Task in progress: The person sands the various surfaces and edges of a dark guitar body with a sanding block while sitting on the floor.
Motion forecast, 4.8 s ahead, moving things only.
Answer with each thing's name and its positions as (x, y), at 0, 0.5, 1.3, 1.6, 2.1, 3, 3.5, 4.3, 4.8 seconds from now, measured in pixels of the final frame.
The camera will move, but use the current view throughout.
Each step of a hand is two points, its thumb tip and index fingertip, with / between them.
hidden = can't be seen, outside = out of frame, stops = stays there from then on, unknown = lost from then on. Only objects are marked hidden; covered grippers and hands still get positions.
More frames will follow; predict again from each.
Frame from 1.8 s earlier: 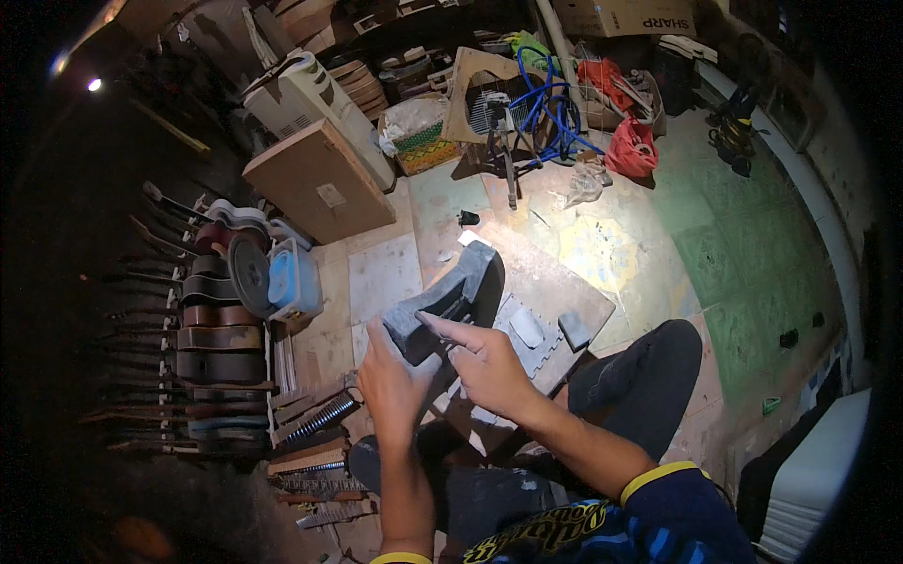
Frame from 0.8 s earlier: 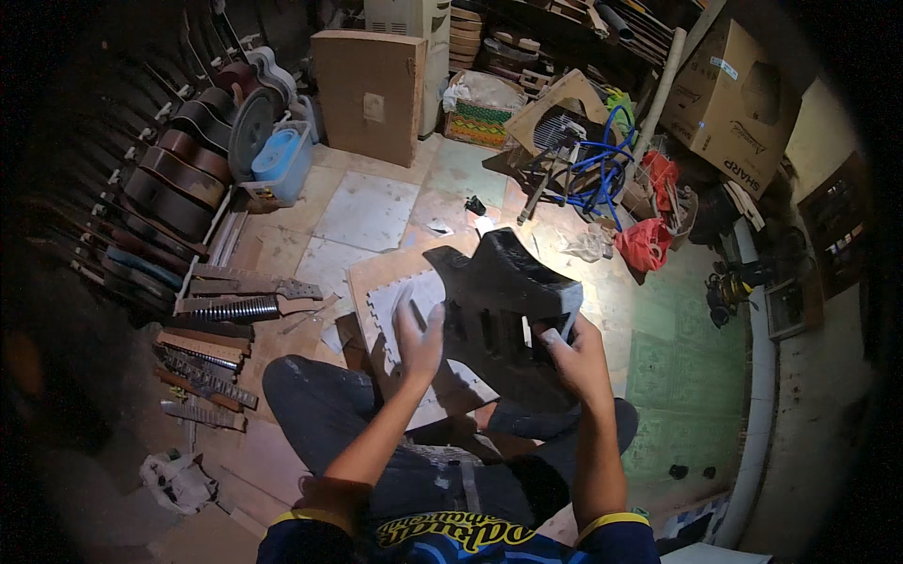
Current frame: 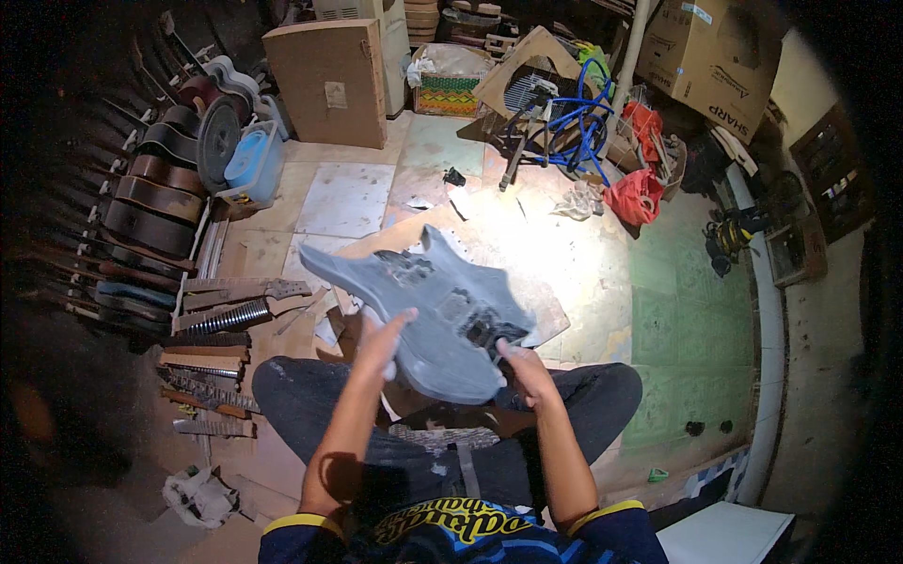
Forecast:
dark grey guitar body: (435, 310) (393, 301) (396, 311) (400, 310) (401, 310) (398, 316) stops
small grey sandpaper pad: (511, 312) (495, 319) (468, 340) (474, 346) (455, 358) (460, 374) (463, 370) (458, 366) (453, 361)
left hand: (413, 314)/(391, 297) (376, 265)/(345, 256) (378, 263)/(373, 256) (389, 255)/(390, 261) (391, 250)/(339, 235) (385, 249)/(336, 228) (384, 248)/(349, 234) (370, 252)/(352, 232) (386, 255)/(351, 234)
right hand: (499, 343)/(493, 360) (496, 332)/(503, 326) (468, 352)/(470, 345) (465, 347)/(480, 326) (448, 360)/(455, 356) (451, 367)/(459, 367) (447, 365)/(454, 365) (444, 363)/(448, 361) (443, 358)/(455, 361)

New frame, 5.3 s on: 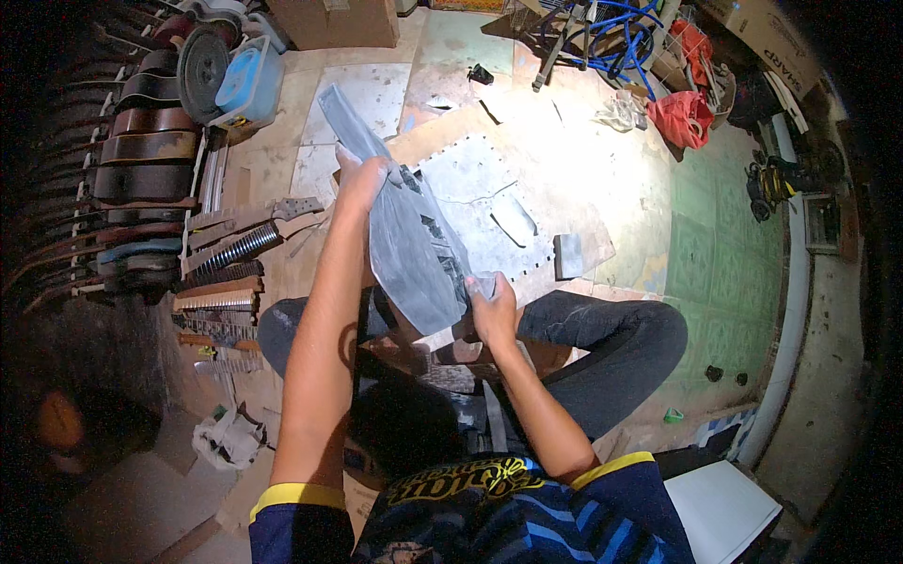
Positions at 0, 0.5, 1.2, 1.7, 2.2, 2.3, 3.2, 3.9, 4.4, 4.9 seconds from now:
small grey sandpaper pad: (483, 285) (469, 286) (482, 305) (481, 295) (480, 284) (488, 306) (476, 296) (480, 286) (480, 277) (477, 285)
left hand: (387, 166)/(371, 147) (375, 167)/(360, 150) (378, 163)/(335, 145) (392, 161)/(347, 143) (392, 162)/(346, 144) (392, 158)/(337, 143) (374, 159)/(353, 143) (384, 161)/(368, 144) (392, 157)/(346, 137) (387, 155)/(347, 136)
right hand: (469, 281)/(477, 284) (464, 285)/(480, 290) (462, 299)/(481, 302) (466, 294)/(485, 299) (468, 281)/(483, 285) (472, 298)/(487, 304) (460, 293)/(480, 295) (464, 286)/(482, 291) (466, 280)/(483, 285) (465, 287)/(481, 292)

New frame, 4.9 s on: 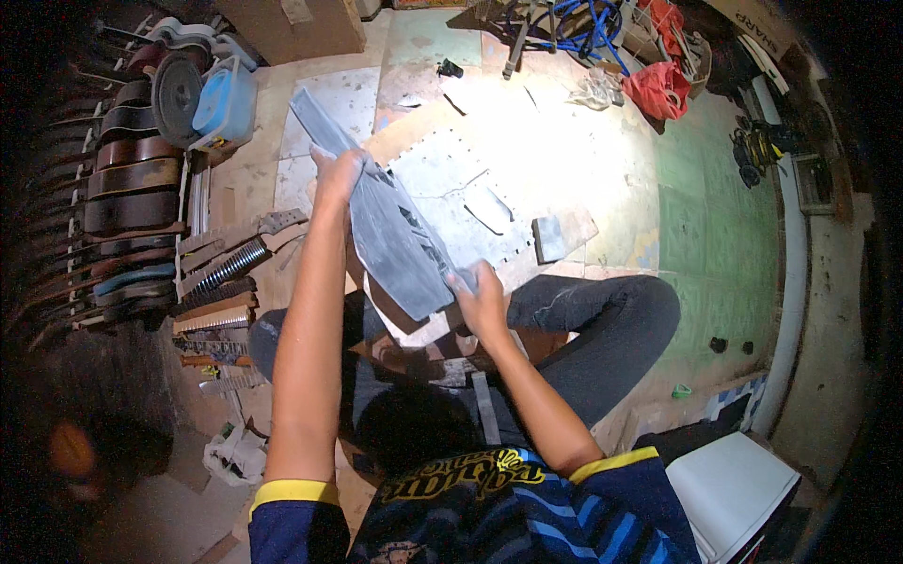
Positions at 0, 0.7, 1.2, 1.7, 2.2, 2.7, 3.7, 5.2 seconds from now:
small grey sandpaper pad: (464, 278) (477, 291) (468, 295) (462, 288) (458, 279) (463, 273) (473, 294) (444, 284)
left hand: (364, 157)/(326, 143) (362, 162)/(325, 148) (351, 165)/(332, 149) (349, 163)/(340, 152) (358, 164)/(354, 159) (363, 157)/(332, 142) (361, 162)/(350, 154) (353, 171)/(350, 166)
right hand: (452, 280)/(469, 284) (468, 290)/(476, 283) (455, 291)/(464, 288) (447, 290)/(460, 288) (445, 285)/(458, 282) (449, 275)/(464, 277) (454, 284)/(468, 289) (447, 294)/(446, 286)

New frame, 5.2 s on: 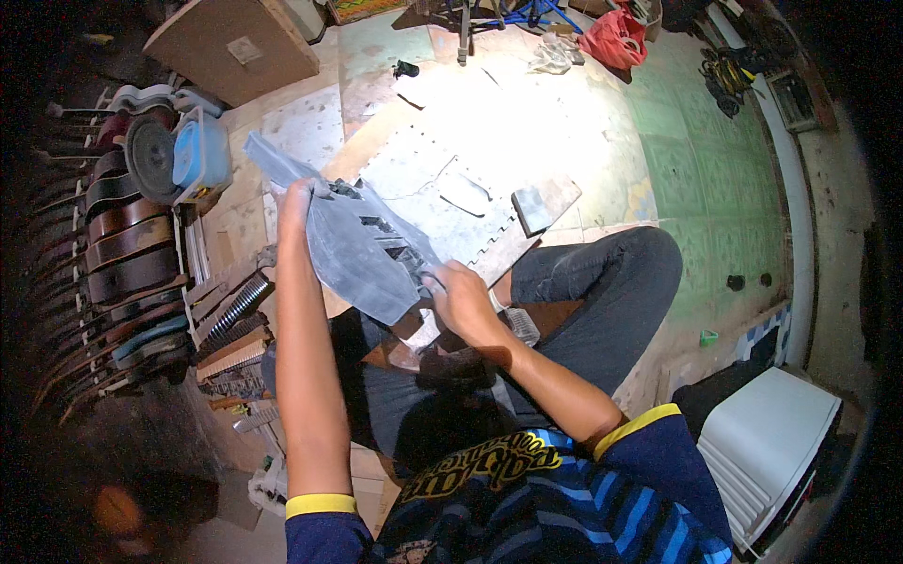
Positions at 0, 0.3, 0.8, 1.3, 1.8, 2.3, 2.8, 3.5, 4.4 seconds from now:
small grey sandpaper pad: (433, 278) (425, 276) (428, 273) (439, 278) (444, 287) (452, 282) (450, 276) (450, 269) (446, 260)
right hand: (438, 288)/(436, 280) (430, 289)/(421, 276) (438, 289)/(427, 274) (440, 285)/(435, 274) (444, 287)/(438, 279) (448, 287)/(446, 280) (443, 283)/(451, 279) (436, 277)/(457, 276) (435, 271)/(453, 271)

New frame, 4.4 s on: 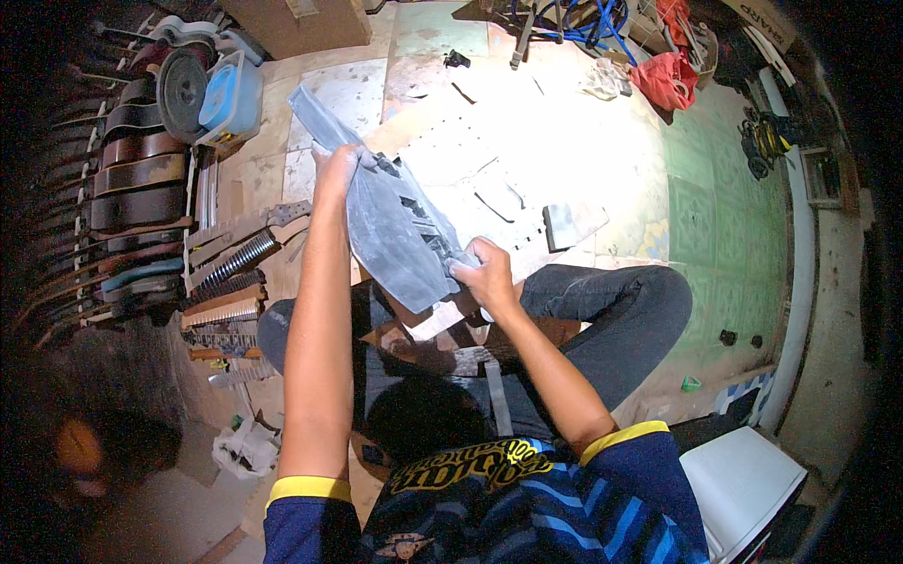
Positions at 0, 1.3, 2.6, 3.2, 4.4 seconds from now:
small grey sandpaper pad: (467, 258) (473, 258) (476, 266) (457, 278) (464, 254)
right hand: (453, 267)/(472, 270) (457, 261)/(464, 255) (481, 252)/(475, 260) (452, 279)/(464, 275) (455, 257)/(467, 255)

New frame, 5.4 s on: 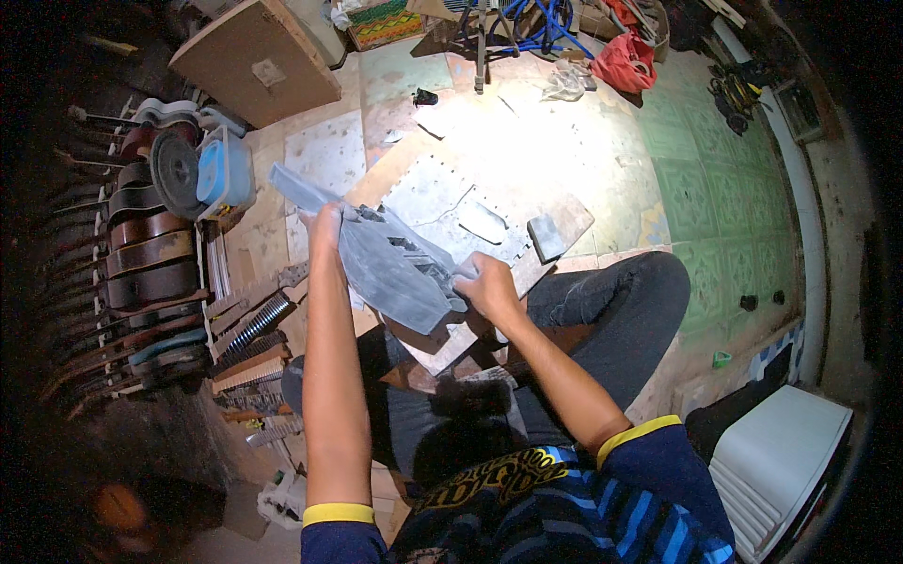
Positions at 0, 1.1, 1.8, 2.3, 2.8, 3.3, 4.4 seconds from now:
dark grey guitar body: (391, 261) (389, 263) (393, 261) (392, 258) (387, 262) (395, 261) (377, 277)
small grey sandpaper pad: (466, 268) (460, 274) (464, 273) (466, 274) (466, 274) (480, 266) (506, 264)
left hand: (341, 207)/(339, 207) (340, 208)/(339, 209) (341, 207)/(344, 207) (342, 204)/(344, 205) (335, 207)/(336, 206) (343, 204)/(344, 203) (334, 240)/(339, 234)
right hand: (455, 284)/(467, 277) (453, 285)/(465, 277) (453, 287)/(466, 278) (455, 285)/(466, 277) (458, 278)/(468, 273) (467, 274)/(474, 271) (498, 262)/(500, 261)

